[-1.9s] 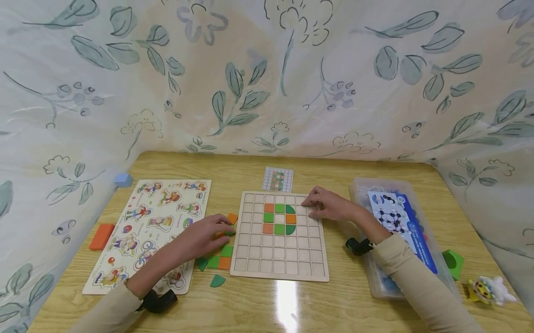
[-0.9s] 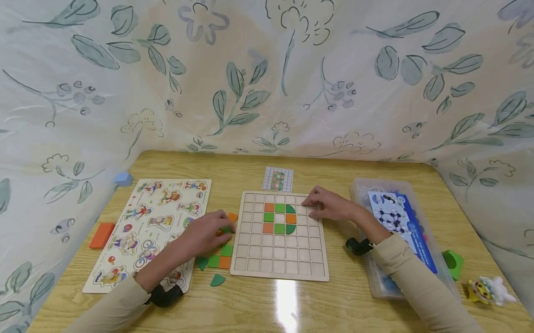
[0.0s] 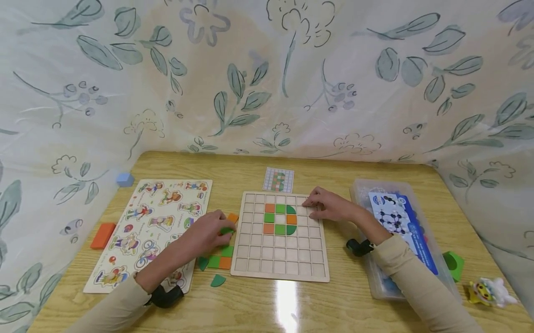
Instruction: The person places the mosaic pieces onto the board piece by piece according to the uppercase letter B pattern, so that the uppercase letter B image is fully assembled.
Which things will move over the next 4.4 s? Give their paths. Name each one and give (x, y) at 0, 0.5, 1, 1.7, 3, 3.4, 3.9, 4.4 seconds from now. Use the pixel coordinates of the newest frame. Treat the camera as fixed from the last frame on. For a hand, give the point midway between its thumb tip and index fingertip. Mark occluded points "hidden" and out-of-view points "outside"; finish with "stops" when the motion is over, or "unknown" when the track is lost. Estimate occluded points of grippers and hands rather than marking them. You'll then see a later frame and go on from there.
light green square tile: (226, 231) (253, 232) (266, 239) (269, 236) (267, 240) stops
left hand: (235, 234) (259, 236) (272, 244) (271, 246) (213, 235) (214, 241) (215, 246) (222, 243)

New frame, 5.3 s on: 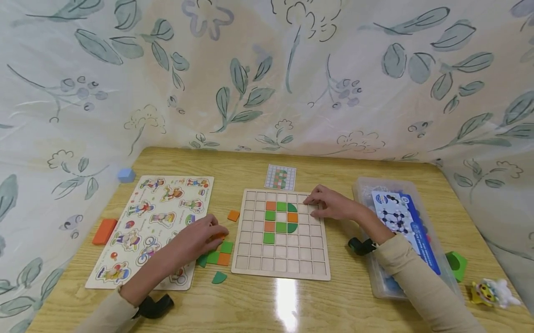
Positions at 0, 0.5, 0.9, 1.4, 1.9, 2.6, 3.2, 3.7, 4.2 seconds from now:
orange square tile: (220, 236) (229, 231) (231, 228) (275, 242) (281, 240) stops
left hand: (226, 239) (236, 236) (239, 233) (281, 247) (286, 245) (277, 246) (213, 244) (211, 250) (207, 254)

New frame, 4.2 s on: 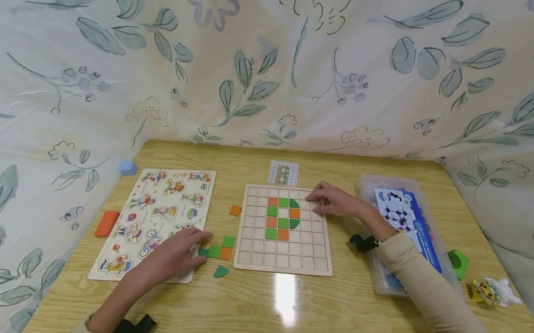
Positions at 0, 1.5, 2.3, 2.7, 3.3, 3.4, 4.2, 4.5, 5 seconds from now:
dark green quarter-circle tile: (204, 253) (206, 246) (233, 227) (262, 225) (294, 229) (297, 231) (295, 237) stops
left hand: (209, 249) (211, 251) (239, 229) (264, 224) (296, 231) (299, 233) (300, 236) stops

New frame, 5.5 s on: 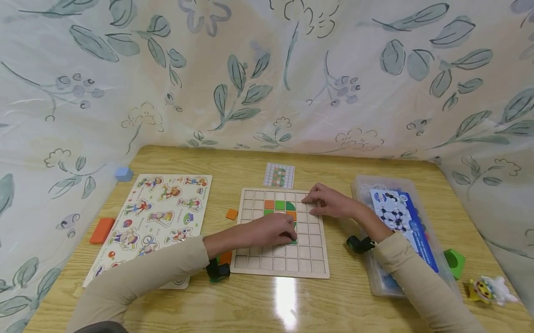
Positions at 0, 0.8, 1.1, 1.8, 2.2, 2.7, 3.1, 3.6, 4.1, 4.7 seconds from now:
left hand: (295, 245) (211, 237) (212, 238) (230, 212) (233, 212) (234, 213) (233, 216) (231, 235) (228, 240) (229, 243)

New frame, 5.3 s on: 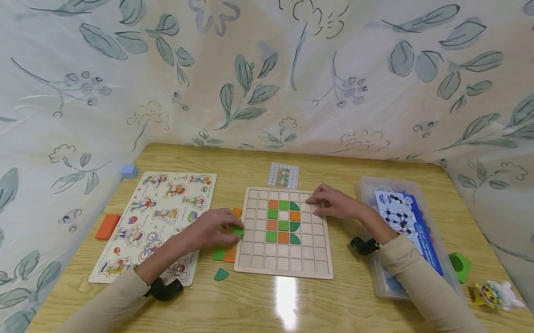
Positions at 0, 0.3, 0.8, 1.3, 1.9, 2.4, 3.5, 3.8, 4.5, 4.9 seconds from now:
light green square tile: (238, 231) (251, 234) (275, 239) (298, 248) stops
left hand: (243, 235) (258, 237) (282, 245) (305, 255) (301, 258) (299, 259) (234, 234) (232, 232) (236, 222) (241, 214)

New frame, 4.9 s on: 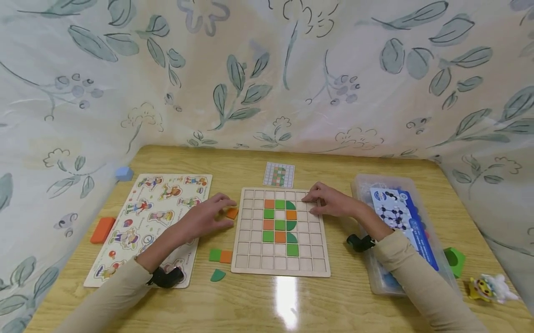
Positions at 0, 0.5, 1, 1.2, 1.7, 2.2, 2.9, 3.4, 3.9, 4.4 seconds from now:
orange square tile: (232, 214) (232, 214) (232, 213) (232, 213) (231, 217) (231, 217) (250, 232) (260, 245) (266, 246) (265, 248)
left hand: (237, 215) (238, 215) (239, 214) (238, 215) (236, 218) (237, 220) (257, 236) (266, 249) (272, 250) (272, 251)

